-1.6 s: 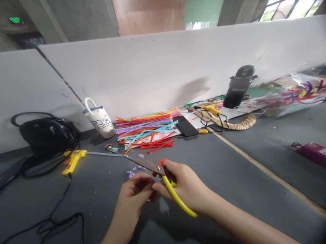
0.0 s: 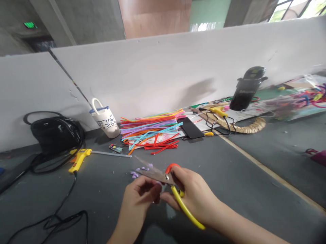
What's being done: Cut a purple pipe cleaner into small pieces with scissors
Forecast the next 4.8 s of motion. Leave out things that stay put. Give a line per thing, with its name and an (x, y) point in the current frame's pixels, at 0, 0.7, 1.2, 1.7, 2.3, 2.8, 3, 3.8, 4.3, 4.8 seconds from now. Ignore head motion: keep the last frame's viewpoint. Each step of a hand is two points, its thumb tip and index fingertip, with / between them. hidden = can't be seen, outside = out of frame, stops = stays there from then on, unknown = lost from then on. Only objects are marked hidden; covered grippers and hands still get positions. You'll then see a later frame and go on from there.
scissors with yellow and red handles: (170, 180) (168, 182) (167, 188) stops
short purple pipe cleaner piece: (158, 184) (148, 173) (146, 175) (145, 174) stops
left hand: (163, 186)/(159, 188) (146, 176)/(144, 176) (147, 180)/(143, 179) (148, 181)/(145, 182) (147, 179)/(145, 177) (146, 179)/(146, 180) (146, 179)/(147, 180) (147, 180)/(144, 180) (148, 178)/(148, 178) (147, 178)/(148, 179)
right hand: (167, 193)/(173, 186) (177, 201)/(177, 194) (160, 210)/(170, 193) (156, 214)/(168, 196) (157, 214)/(169, 198) (157, 212)/(169, 199) stops

